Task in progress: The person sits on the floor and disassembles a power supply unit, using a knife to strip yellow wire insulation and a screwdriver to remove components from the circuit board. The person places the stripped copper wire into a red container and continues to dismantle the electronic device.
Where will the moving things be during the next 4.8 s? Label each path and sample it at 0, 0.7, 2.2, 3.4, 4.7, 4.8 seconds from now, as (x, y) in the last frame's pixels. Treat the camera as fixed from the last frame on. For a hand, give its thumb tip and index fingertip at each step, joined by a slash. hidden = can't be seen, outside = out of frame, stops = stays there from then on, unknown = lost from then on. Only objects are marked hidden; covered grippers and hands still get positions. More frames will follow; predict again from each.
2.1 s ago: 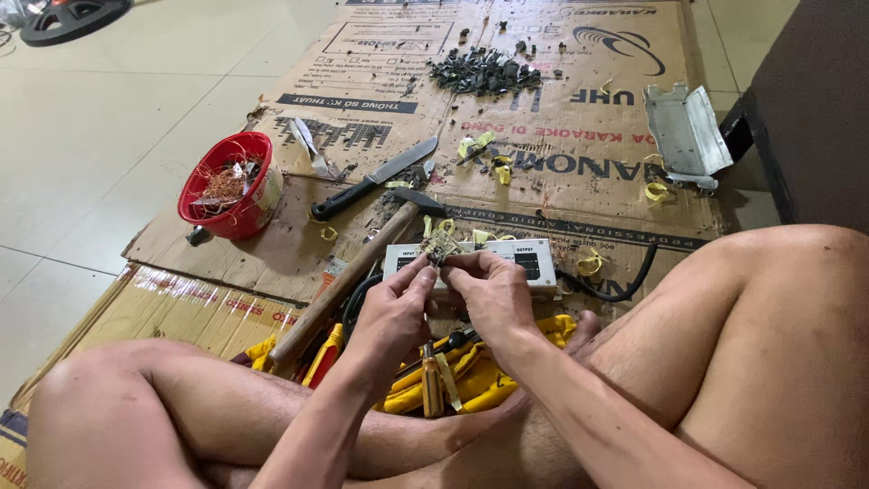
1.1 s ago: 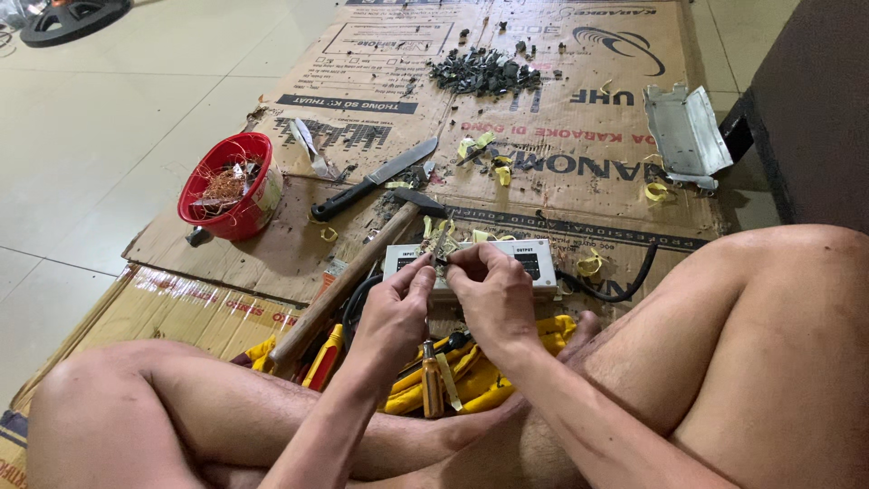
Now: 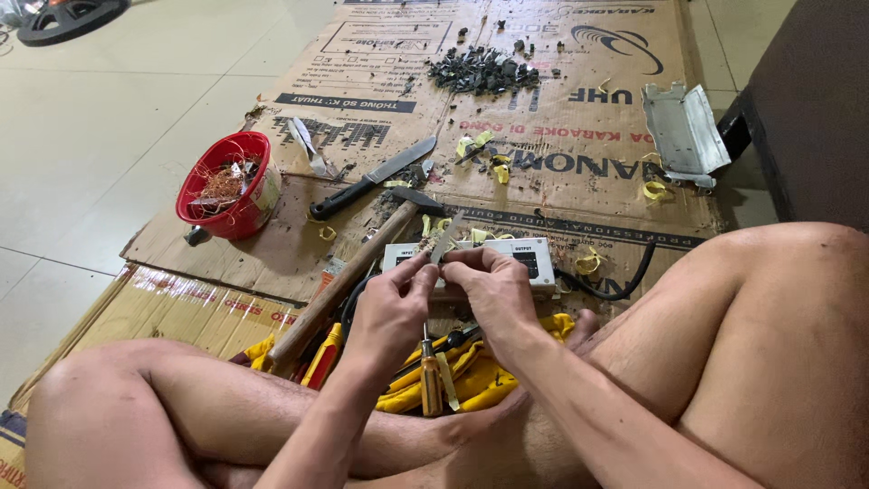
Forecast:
small circuit board: (445, 254) (438, 251) (451, 261) (460, 267) (456, 250) (454, 249)
yellow-handled knife: (429, 268) (382, 291) hidden (337, 298) stops
amber-handled flathead screwdriver: (429, 361) (429, 361) (429, 361) (440, 309) (447, 290) (445, 291)
left hand: (442, 266)/(442, 252) (411, 258)/(415, 261) (361, 287)/(375, 302) (445, 311)/(444, 314) (461, 319)/(458, 315) (458, 316)/(458, 316)
right hand: (431, 273)/(436, 257) (438, 263)/(425, 256) (469, 305)/(489, 266) (491, 289)/(497, 249) (457, 283)/(484, 255) (460, 281)/(484, 253)

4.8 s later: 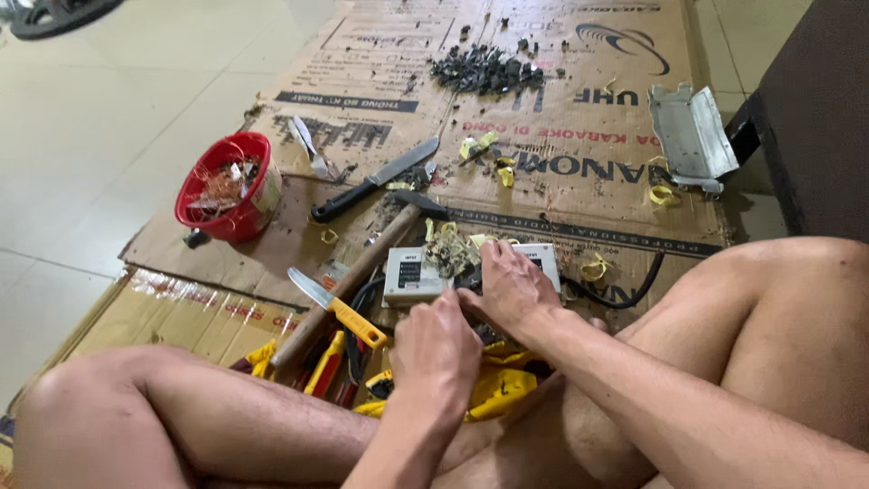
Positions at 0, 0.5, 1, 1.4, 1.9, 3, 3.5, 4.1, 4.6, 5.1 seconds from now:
amber-handled flathead screwdriver: (447, 299) (445, 296) (443, 292) (445, 287) (450, 286) hidden (455, 299) (448, 295) (457, 292) (461, 277)
left hand: (461, 326)/(460, 325) (462, 310)/(464, 310) (445, 303)/(460, 290) (454, 300)/(470, 291) (462, 308)/(475, 287) (475, 306)/(473, 292) (465, 321)/(473, 303) (454, 307)/(474, 292) (445, 310)/(468, 295) (460, 296)/(474, 272)
right hand: (462, 288)/(486, 259) (475, 280)/(484, 265) (487, 289)/(490, 270) (490, 293)/(495, 270) (494, 290)/(496, 269) (497, 284)/(494, 265) (489, 293)/(511, 267) (486, 274)/(493, 246) (489, 278)/(486, 239) (495, 272)/(494, 248)

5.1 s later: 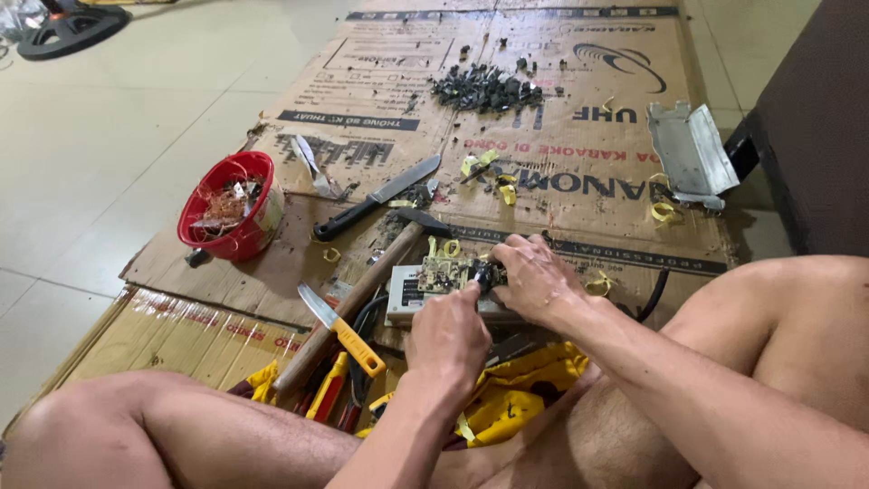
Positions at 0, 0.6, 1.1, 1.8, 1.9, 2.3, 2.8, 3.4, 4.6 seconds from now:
small circuit board: (458, 276) (457, 271) (457, 288) (459, 294) stops
amber-handled flathead screwdriver: (464, 297) (464, 291) (448, 312) (452, 323) (457, 323) (459, 321) (460, 321) (459, 323) (474, 311)
left hand: (464, 318)/(478, 292) (479, 297)/(481, 299) (459, 319)/(467, 302) (458, 340)/(477, 325) (460, 347)/(477, 324) (465, 335)/(481, 319) (462, 334)/(478, 317) (461, 343)/(475, 321) (478, 321)/(487, 310)
right hand: (499, 291)/(497, 267) (502, 286)/(496, 266) (493, 303)/(484, 266) (481, 314)/(483, 286) (482, 317)/(486, 286) (495, 297)/(482, 296) (490, 298)/(483, 291) (525, 264)/(525, 247) (513, 306)/(502, 291)

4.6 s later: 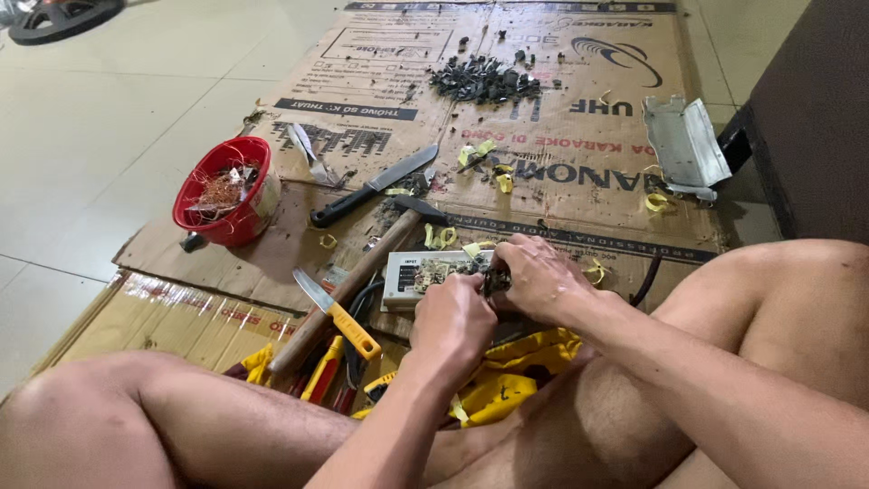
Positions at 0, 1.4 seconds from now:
amber-handled flathead screwdriver: (471, 289) (462, 312)
left hand: (475, 299)/(484, 289) (468, 333)/(479, 316)
right hand: (509, 288)/(499, 273) (488, 294)/(497, 267)

